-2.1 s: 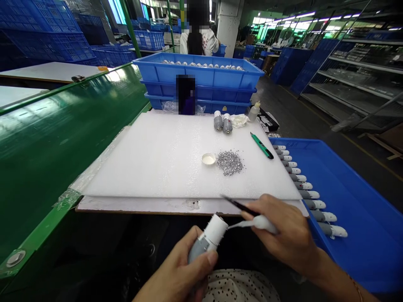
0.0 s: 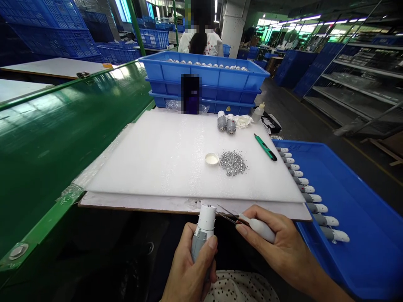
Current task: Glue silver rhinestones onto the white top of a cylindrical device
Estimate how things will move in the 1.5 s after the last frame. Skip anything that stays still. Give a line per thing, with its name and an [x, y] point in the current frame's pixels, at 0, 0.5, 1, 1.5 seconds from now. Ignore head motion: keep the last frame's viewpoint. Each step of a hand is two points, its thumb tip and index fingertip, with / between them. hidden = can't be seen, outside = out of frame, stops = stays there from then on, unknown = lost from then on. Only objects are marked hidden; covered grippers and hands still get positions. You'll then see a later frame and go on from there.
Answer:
white and grey cylindrical device: [203, 234] [201, 234] [193, 227] [205, 239]
white glue bottle with long nozzle: [260, 229] [257, 231] [303, 202] [274, 170]
black tweezers: [239, 221] [238, 222] [278, 194] [261, 174]
left hand: [215, 230]/[211, 245] [214, 231]/[205, 241] [207, 227]/[193, 227] [206, 223]/[218, 227]
right hand: [239, 226]/[244, 236] [238, 226]/[240, 232] [274, 198]/[272, 202] [262, 166]/[272, 165]

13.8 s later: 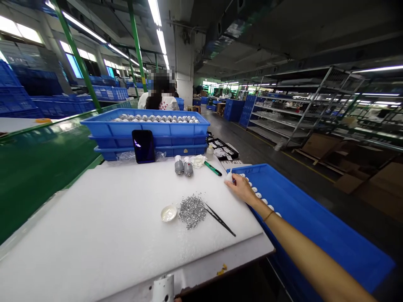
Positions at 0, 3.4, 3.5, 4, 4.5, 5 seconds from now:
black tweezers: [220, 221] [219, 254] [219, 254] [218, 255] [225, 245] [222, 273]
right hand: [225, 180]/[226, 175] [194, 240]/[191, 244] [194, 240]/[191, 244] [194, 241]/[188, 245] [194, 242]/[192, 246] [178, 280]/[180, 285]

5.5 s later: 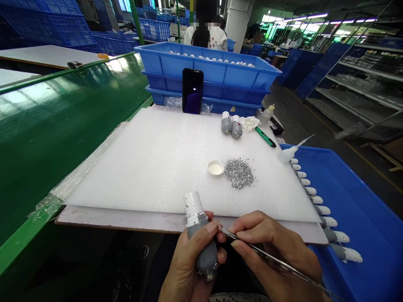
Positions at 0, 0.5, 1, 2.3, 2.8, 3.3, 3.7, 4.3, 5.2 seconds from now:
white and grey cylindrical device: [200, 235] [200, 234] [196, 234] [194, 234] [203, 239] [198, 240] [201, 244] [206, 246] [207, 246]
black tweezers: [271, 258] [278, 254] [267, 222] [265, 250] [238, 163] [251, 163] [274, 204] [267, 232] [267, 232]
left hand: [218, 224]/[211, 215] [217, 221]/[213, 214] [211, 219]/[207, 213] [207, 223]/[206, 215] [205, 223]/[216, 220] [201, 224]/[212, 220] [197, 225]/[216, 224] [212, 230]/[221, 228] [213, 231]/[220, 228]
right hand: [239, 244]/[238, 250] [236, 236]/[239, 242] [238, 219]/[243, 231] [227, 238]/[227, 245] [218, 165]/[225, 171] [220, 164]/[226, 171] [235, 191]/[241, 205] [235, 211]/[239, 229] [232, 211]/[238, 232]

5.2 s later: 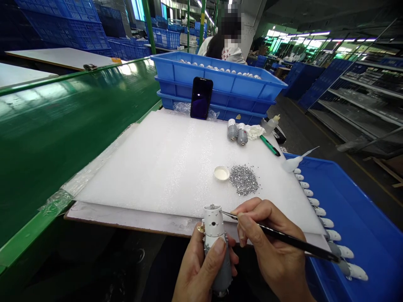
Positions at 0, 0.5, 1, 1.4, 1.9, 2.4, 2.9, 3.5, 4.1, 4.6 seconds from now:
white and grey cylindrical device: [216, 248] [211, 243] [207, 242] [203, 241] [204, 239] [207, 231] [208, 229] [209, 222] [186, 236] [191, 241]
black tweezers: [279, 236] [277, 238] [286, 225] [272, 207] [272, 201] [273, 208] [272, 207] [274, 205] [289, 238] [293, 233]
right hand: [244, 214]/[250, 235] [244, 218]/[247, 237] [251, 207]/[253, 214] [247, 195]/[248, 200] [248, 192]/[250, 199] [248, 196]/[250, 201] [247, 195]/[249, 200] [249, 194]/[251, 199] [255, 225]/[257, 229] [262, 220]/[265, 226]

